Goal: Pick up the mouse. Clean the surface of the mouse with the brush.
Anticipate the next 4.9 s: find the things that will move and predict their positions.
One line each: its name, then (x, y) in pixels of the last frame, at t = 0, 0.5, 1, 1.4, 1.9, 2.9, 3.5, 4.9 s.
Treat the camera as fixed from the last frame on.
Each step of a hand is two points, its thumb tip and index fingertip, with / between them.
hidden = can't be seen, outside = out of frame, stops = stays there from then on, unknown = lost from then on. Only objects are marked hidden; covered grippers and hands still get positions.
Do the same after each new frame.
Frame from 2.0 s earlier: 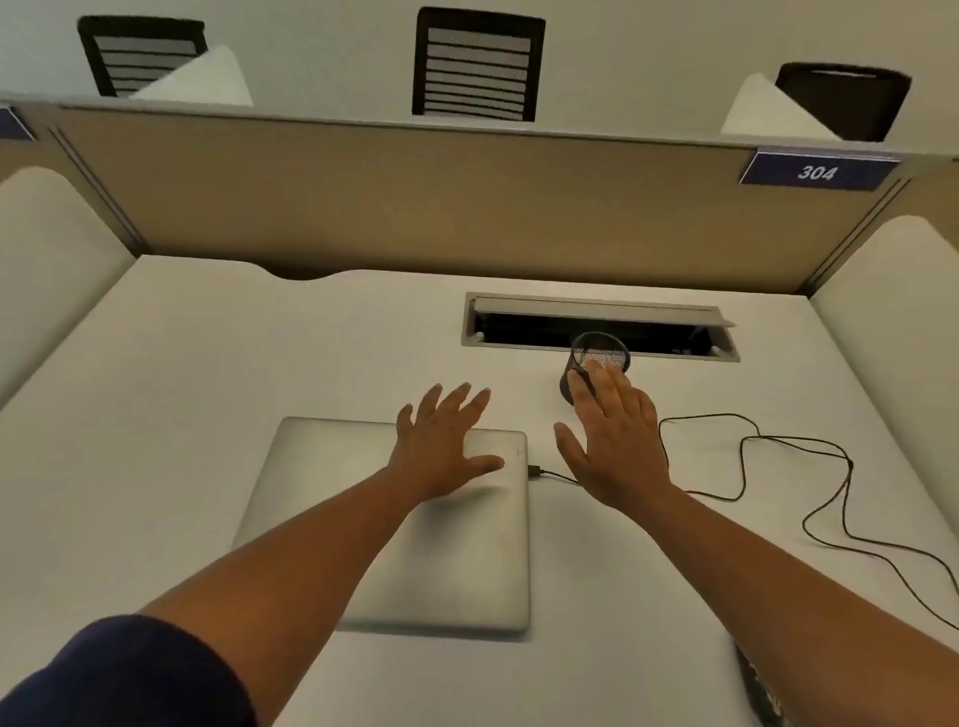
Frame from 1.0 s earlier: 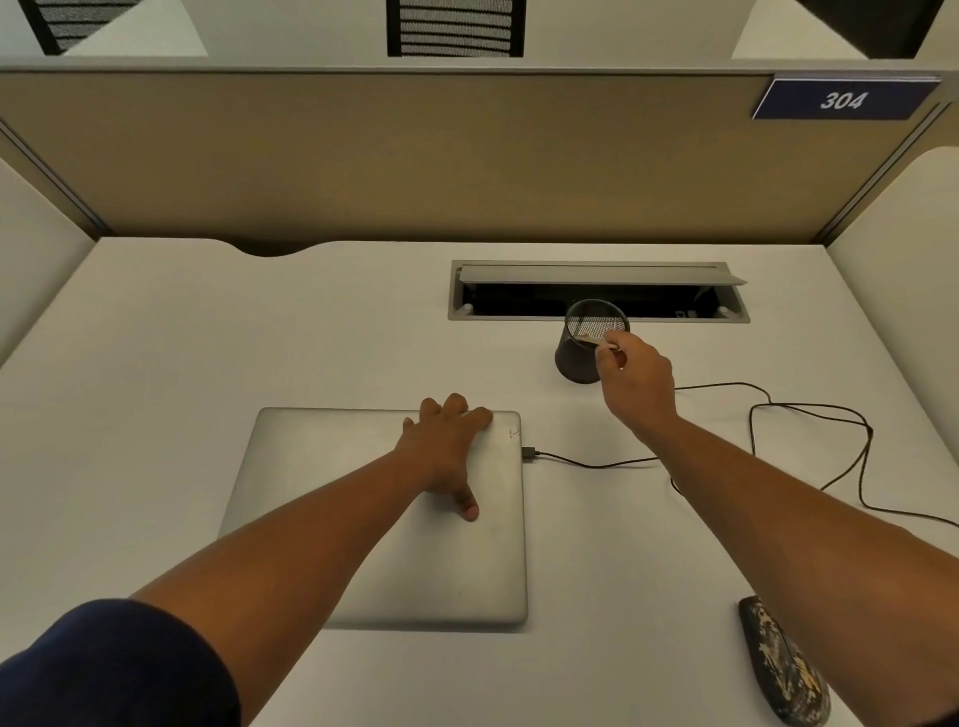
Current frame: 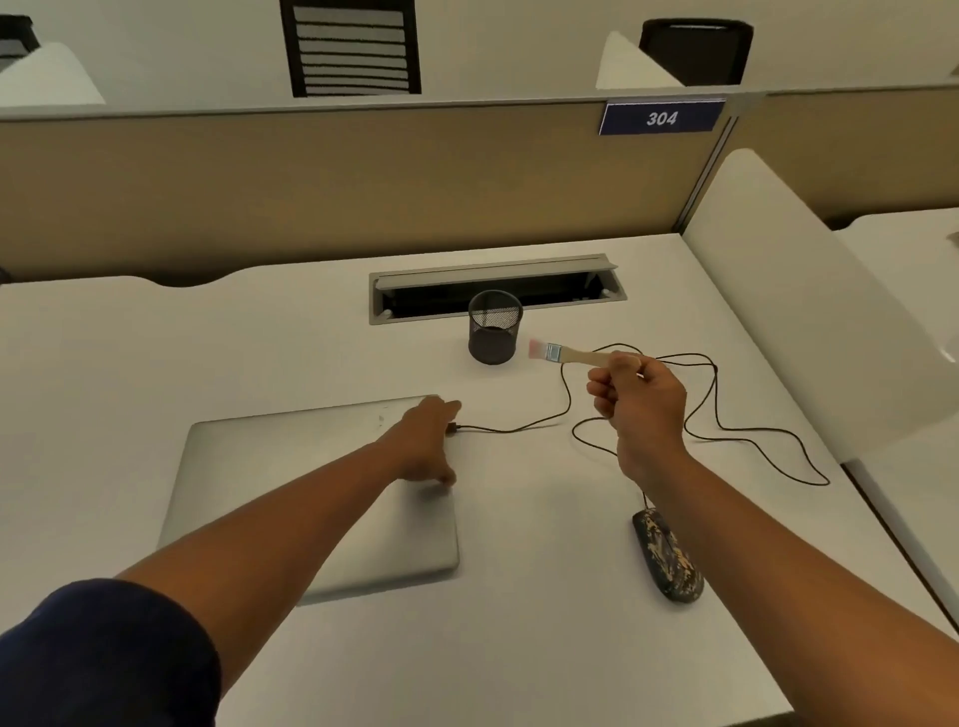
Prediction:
small wooden-handled brush: (581, 357) (717, 456) (770, 527) (766, 530) (775, 555) outside outside outside
black wired mouse: (668, 556) (668, 556) (668, 556) (671, 556) (685, 575) outside outside outside
left hand: (455, 482)/(452, 403) (647, 550)/(612, 457) (712, 635)/(655, 481) (707, 621)/(651, 486) (705, 649)/(676, 493) outside outside outside
right hand: (620, 358)/(608, 361) (770, 459)/(762, 465) (818, 531)/(808, 539) (814, 536)/(802, 541) (827, 569)/(811, 571) outside outside outside

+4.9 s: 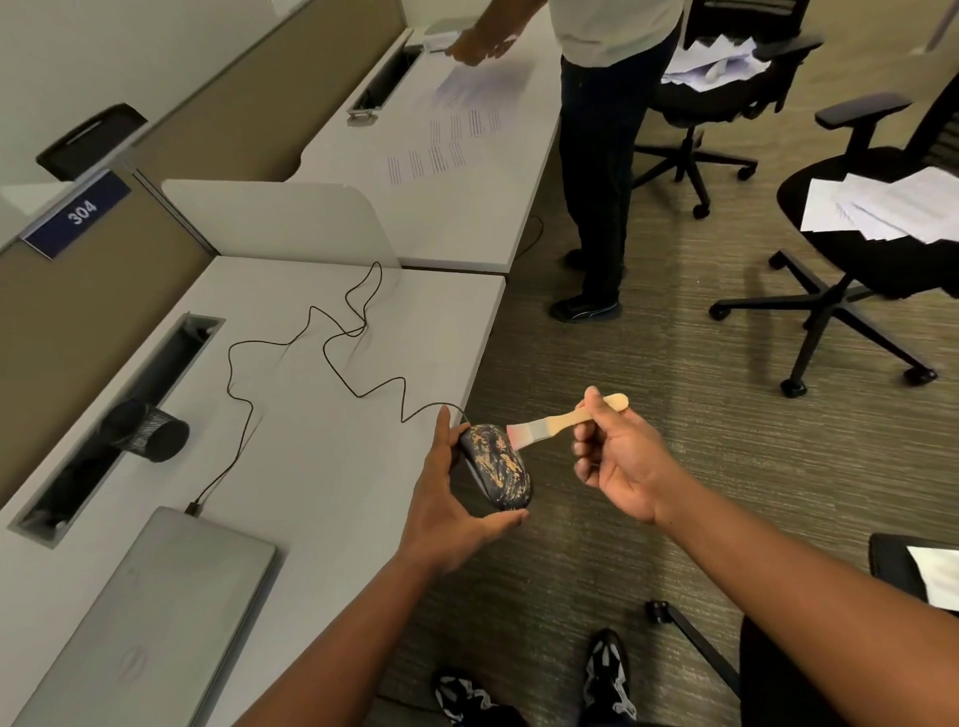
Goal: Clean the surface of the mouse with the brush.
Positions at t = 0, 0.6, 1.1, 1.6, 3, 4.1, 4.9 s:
small wooden-handled brush: (566, 421) (549, 455) (550, 455) (556, 464) (574, 449) (590, 422) (569, 442)
left hand: (530, 517)/(450, 405) (532, 502)/(451, 394) (539, 503)/(464, 403) (541, 498)/(483, 429) (543, 501)/(474, 416) stops
right hand: (582, 391)/(575, 410) (554, 431)/(547, 442) (541, 443)/(545, 451) (549, 454)/(553, 466) (578, 432)/(577, 439) (597, 404)/(593, 407) (570, 423)/(569, 430)

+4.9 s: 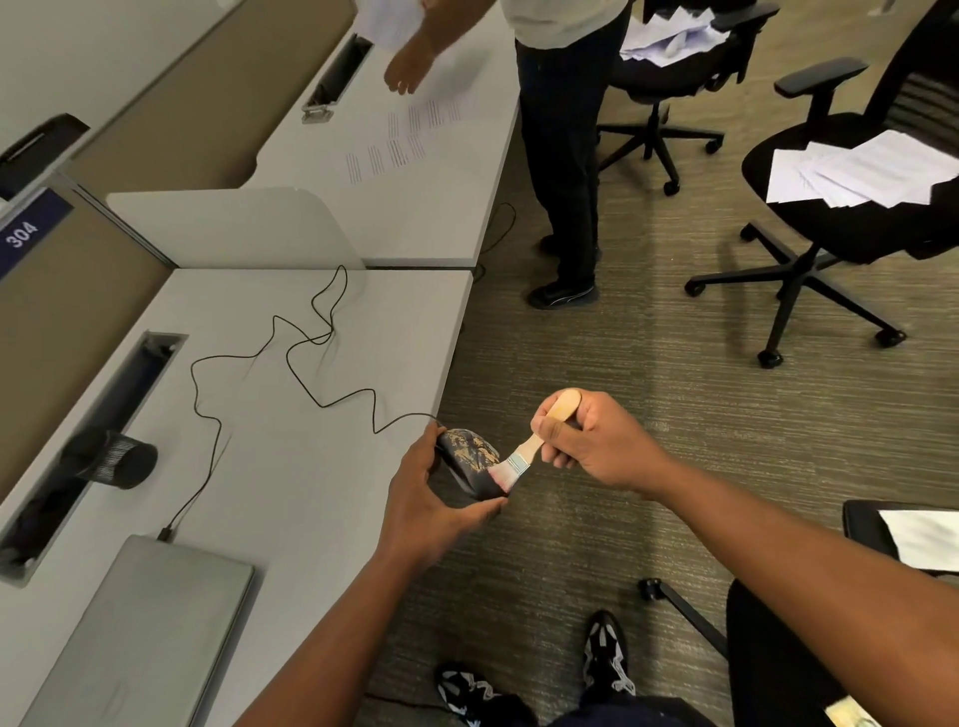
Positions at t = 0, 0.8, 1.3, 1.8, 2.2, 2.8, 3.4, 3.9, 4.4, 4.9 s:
small wooden-handled brush: (535, 441) (525, 437) (547, 424) (548, 406) (521, 434) (549, 421) (528, 420) (550, 407) (535, 415) (527, 428)
black wired mouse: (472, 463) (482, 464) (483, 466) (482, 466) (487, 468) (485, 474) (486, 473) (484, 463) (485, 468) (489, 476)
left hand: (514, 505)/(441, 421) (522, 507)/(449, 421) (520, 506)/(452, 422) (522, 505)/(449, 421) (522, 510)/(454, 420) (520, 521)/(455, 426) (517, 526)/(456, 419) (519, 516)/(454, 414) (517, 520)/(459, 422) (519, 528)/(456, 420)
right hand: (535, 421)/(535, 428) (530, 418)/(524, 425) (553, 407)/(547, 414) (551, 395)/(545, 397) (524, 416)/(522, 421) (552, 402)/(548, 412) (532, 403)/(526, 411) (555, 387)/(548, 397) (539, 394)/(531, 404) (529, 407)/(524, 417)

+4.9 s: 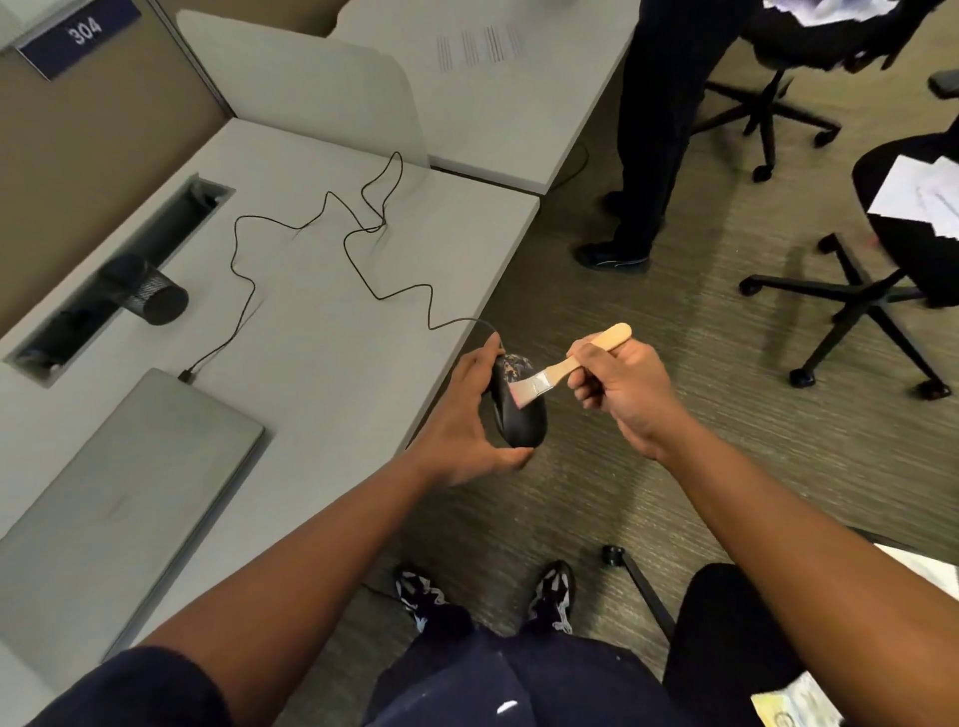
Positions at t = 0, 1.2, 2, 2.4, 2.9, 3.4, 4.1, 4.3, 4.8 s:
small wooden-handled brush: (568, 366) (565, 363) (554, 356) (578, 342) (581, 365) (587, 369) (587, 346) (570, 346) (558, 342)
right hand: (577, 345)/(569, 354) (574, 347)/(567, 355) (556, 339)/(549, 348) (586, 330)/(575, 335) (590, 359)/(576, 365) (594, 360)/(580, 363) (592, 334)/(582, 335) (578, 331)/(563, 337) (564, 325)/(554, 331)

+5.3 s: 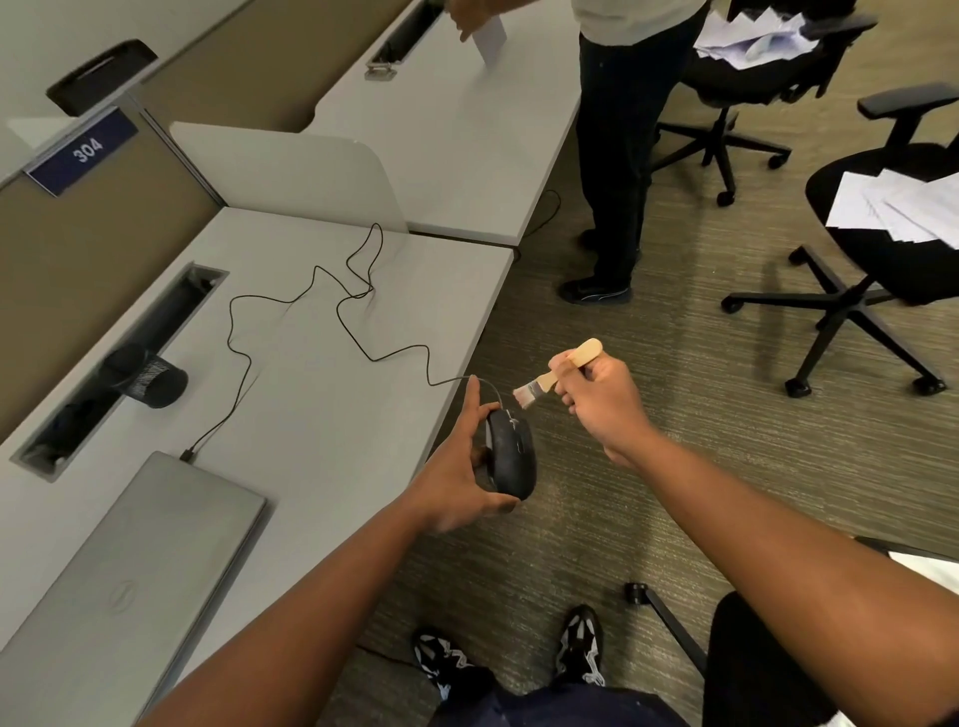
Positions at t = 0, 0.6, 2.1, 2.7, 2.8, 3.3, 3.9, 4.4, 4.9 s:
small wooden-handled brush: (557, 375) (543, 392) (544, 393) (559, 394) (556, 394) (548, 393) (567, 404) (564, 394) (569, 393)
right hand: (558, 357)/(551, 365) (545, 369)/(540, 387) (535, 383)/(534, 392) (558, 375)/(547, 391) (556, 373)/(546, 387) (544, 384)/(539, 385) (567, 388)/(558, 399) (567, 375)/(554, 386) (565, 372)/(559, 389)

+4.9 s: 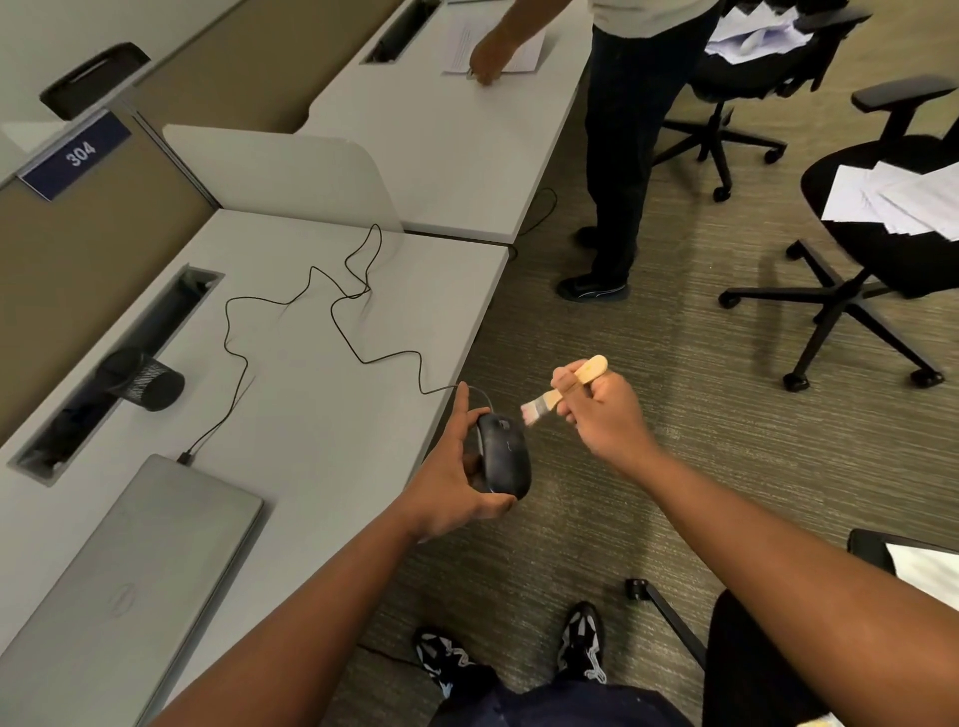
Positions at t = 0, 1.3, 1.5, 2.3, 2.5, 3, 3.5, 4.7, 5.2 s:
small wooden-handled brush: (563, 390) (537, 416) (545, 403) (542, 395) (543, 410) (526, 401) (542, 438) (524, 416) (542, 447)
left hand: (517, 510)/(477, 384) (512, 507)/(468, 389) (511, 508)/(468, 389) (516, 506)/(472, 387) (513, 509)/(470, 386) (513, 505)/(450, 375) (511, 509)/(451, 375) (512, 503)/(455, 375) (510, 499)/(461, 382)
right hand: (559, 369)/(553, 386) (524, 407)/(526, 421) (537, 394)/(535, 407) (540, 382)/(534, 391) (537, 401)/(531, 413) (529, 394)/(518, 401) (541, 421)/(534, 439) (516, 408)/(512, 415) (533, 443)/(532, 449)

